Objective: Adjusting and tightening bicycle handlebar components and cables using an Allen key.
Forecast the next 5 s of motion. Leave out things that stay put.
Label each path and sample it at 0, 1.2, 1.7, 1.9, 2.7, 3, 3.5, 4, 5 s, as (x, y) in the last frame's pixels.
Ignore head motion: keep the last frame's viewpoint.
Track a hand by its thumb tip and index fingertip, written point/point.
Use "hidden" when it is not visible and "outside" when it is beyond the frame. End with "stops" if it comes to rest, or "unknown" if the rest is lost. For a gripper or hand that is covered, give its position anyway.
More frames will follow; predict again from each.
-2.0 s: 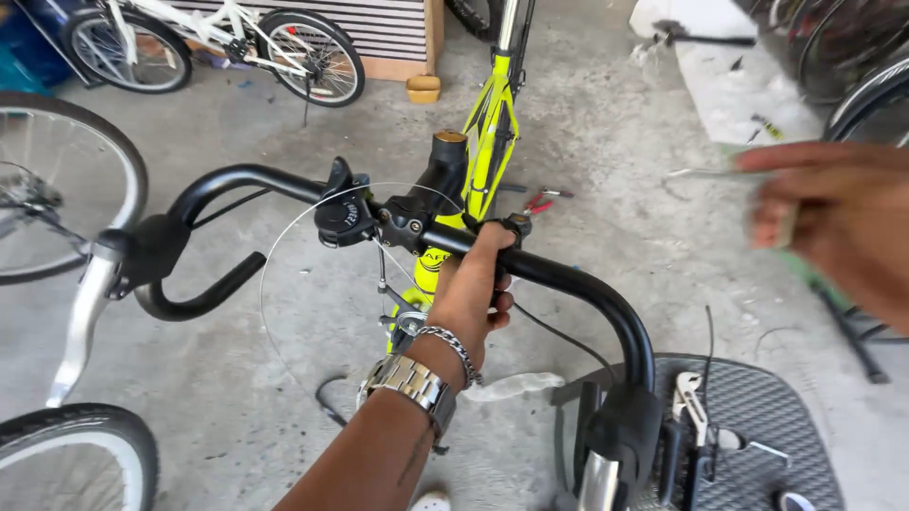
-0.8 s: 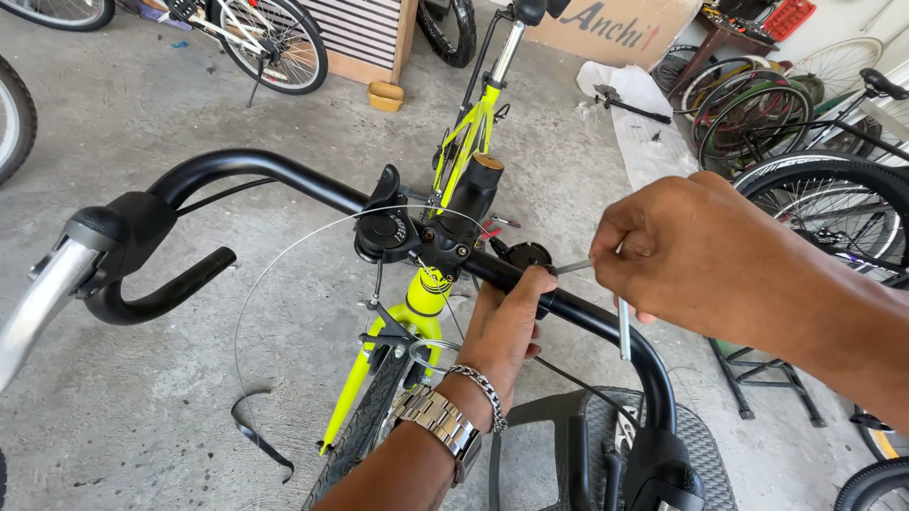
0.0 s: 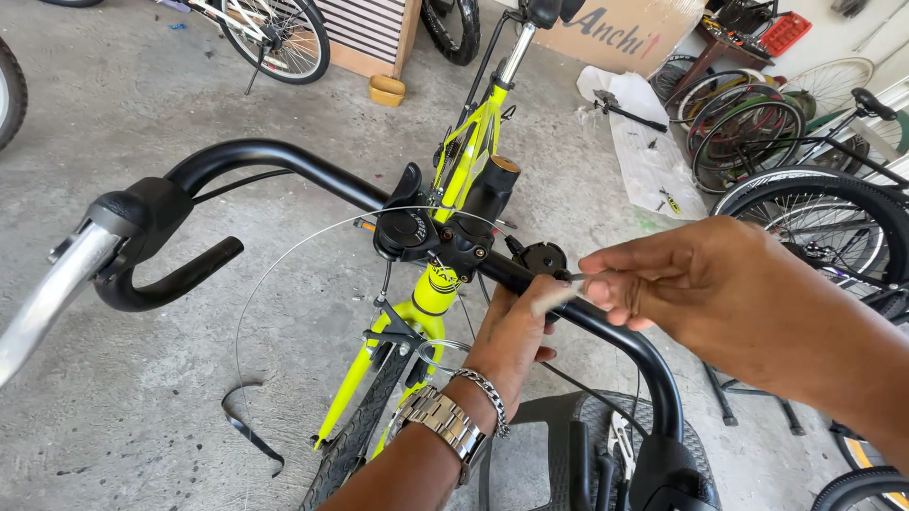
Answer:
silver Allen key: (565, 292) (631, 277) (619, 270) (606, 273) (628, 238) (594, 264) (550, 278) (527, 284) (699, 277)
right hand: (601, 290)/(576, 274) (604, 247)/(628, 290) (606, 276)/(575, 259) (602, 310)/(566, 253) (595, 252)/(644, 169) (605, 251)/(623, 276) (588, 281)/(582, 280) (560, 281)/(573, 302) (684, 264)/(663, 286)

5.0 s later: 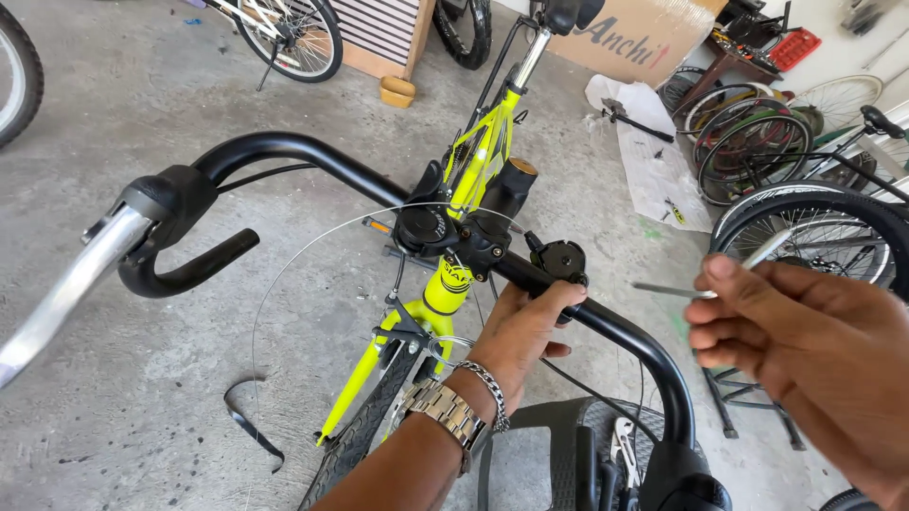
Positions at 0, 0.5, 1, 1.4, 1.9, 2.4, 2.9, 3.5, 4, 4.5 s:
silver Allen key: (724, 284) (655, 282) (625, 243) (623, 245) (604, 244) (598, 250) (628, 241) (613, 238) (610, 248) (605, 244)
black trigger gear shifter: (561, 261) (552, 272) (545, 274) (545, 275) (542, 273) (543, 283) (550, 335) (568, 313) stops
left hand: (580, 286)/(565, 282) (588, 291)/(580, 304) (583, 287)/(564, 310) (584, 288)/(562, 304) (585, 288)/(572, 300) (585, 299)/(560, 314) (593, 295)/(568, 303) (578, 286)/(566, 314) stops
right hand: (710, 270)/(686, 292) (667, 281)/(656, 287) (643, 239)/(633, 244) (635, 242)/(630, 250) (616, 252)/(598, 229) (621, 240)/(595, 226) (608, 234)/(590, 228) (631, 236)/(603, 246) (615, 229)/(591, 228) (626, 230)/(606, 233)

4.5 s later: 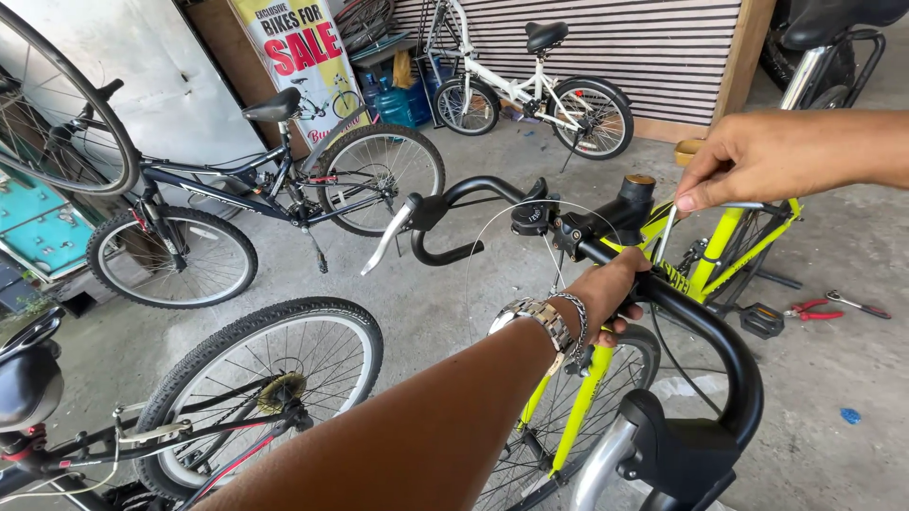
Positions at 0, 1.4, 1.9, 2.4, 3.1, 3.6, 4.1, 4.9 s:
silver Allen key: (669, 224) (661, 249) (673, 260) (667, 291) (659, 330) (690, 325) (672, 304) (664, 292)
black trigger gear shifter: (636, 287) (674, 272) (674, 274) (673, 265) (664, 259) (666, 258) (646, 240) (638, 230)
left hand: (644, 261)/(641, 290) (629, 239)/(671, 255) (638, 259)/(663, 260) (651, 274)/(679, 296) (652, 272)/(655, 272) (654, 290)/(659, 271) (637, 277)/(638, 293) (633, 274)/(641, 297)
right hand: (681, 209)/(680, 217) (622, 253)/(617, 264) (623, 257)/(633, 265) (640, 330)/(620, 319) (661, 297)/(665, 284) (651, 297)/(667, 285) (641, 277)/(654, 279) (628, 262)/(636, 274)

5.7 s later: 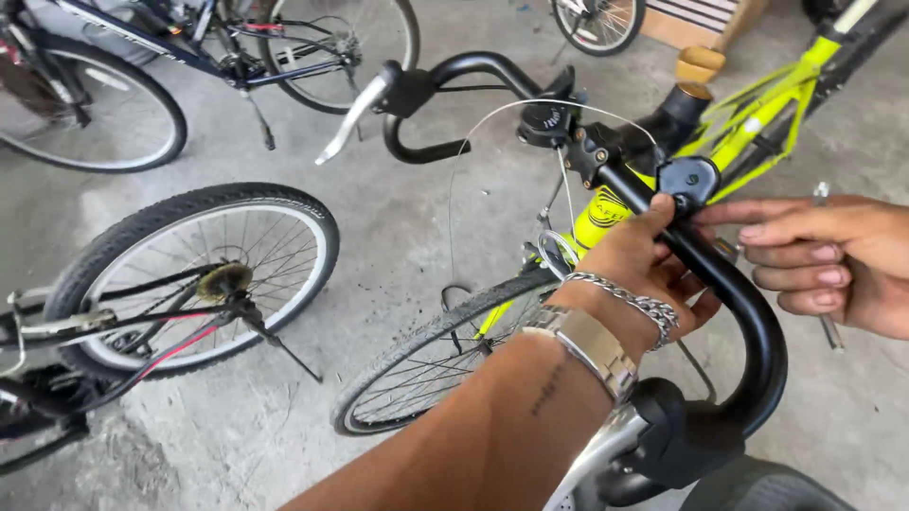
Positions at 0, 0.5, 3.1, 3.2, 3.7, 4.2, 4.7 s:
silver Allen key: (825, 270) (765, 151) hidden hidden (572, 145) (585, 150) (585, 157)
black trigger gear shifter: (686, 183) (679, 194) (618, 214) (614, 207) (590, 204) (598, 207) (632, 214)
left hand: (672, 201)/(686, 234) (593, 274)/(641, 236) (671, 220)/(609, 235) (671, 225)/(609, 239) (675, 244)/(612, 257) (624, 266)/(616, 247) (722, 259)/(694, 243)
right hand: (752, 239)/(699, 224) (695, 156)/(674, 179) (578, 207)/(609, 216) (571, 201)/(602, 210) (539, 188)/(569, 195) (558, 192)/(588, 202) (561, 199)/(591, 197)

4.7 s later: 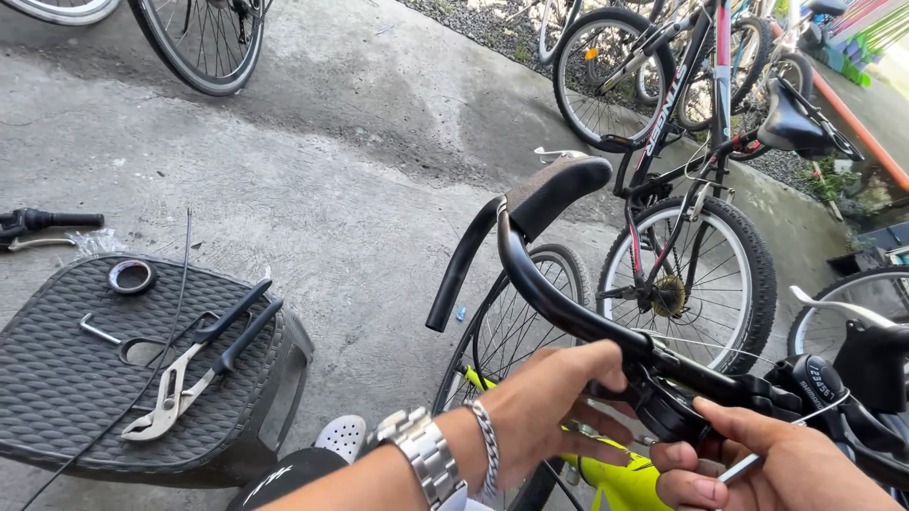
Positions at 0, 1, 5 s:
left hand: (612, 362)/(627, 384) (656, 337)/(622, 385) outside
right hand: (695, 406)/(679, 446) (702, 394)/(676, 427) outside

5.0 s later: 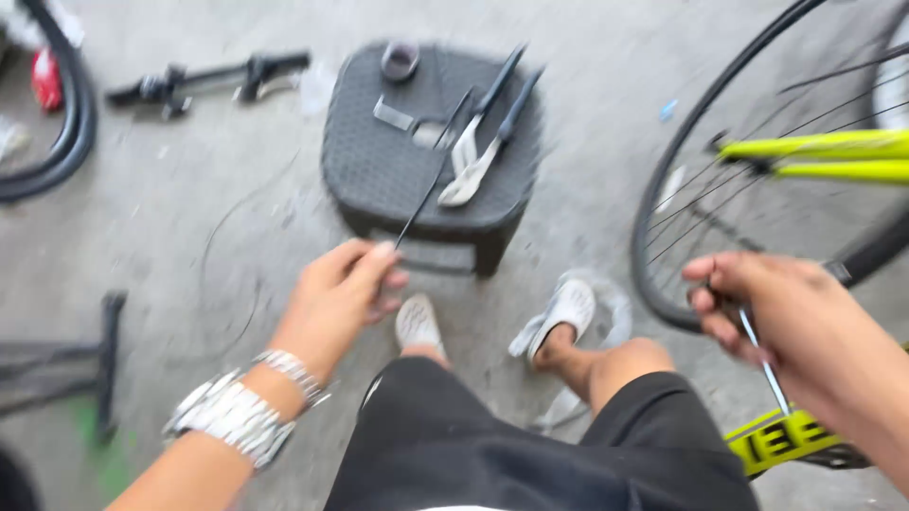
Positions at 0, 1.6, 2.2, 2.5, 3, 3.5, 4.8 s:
left hand: (390, 260)/(403, 278) outside outside outside outside outside outside
right hand: (709, 270)/(686, 271) outside outside outside outside outside outside

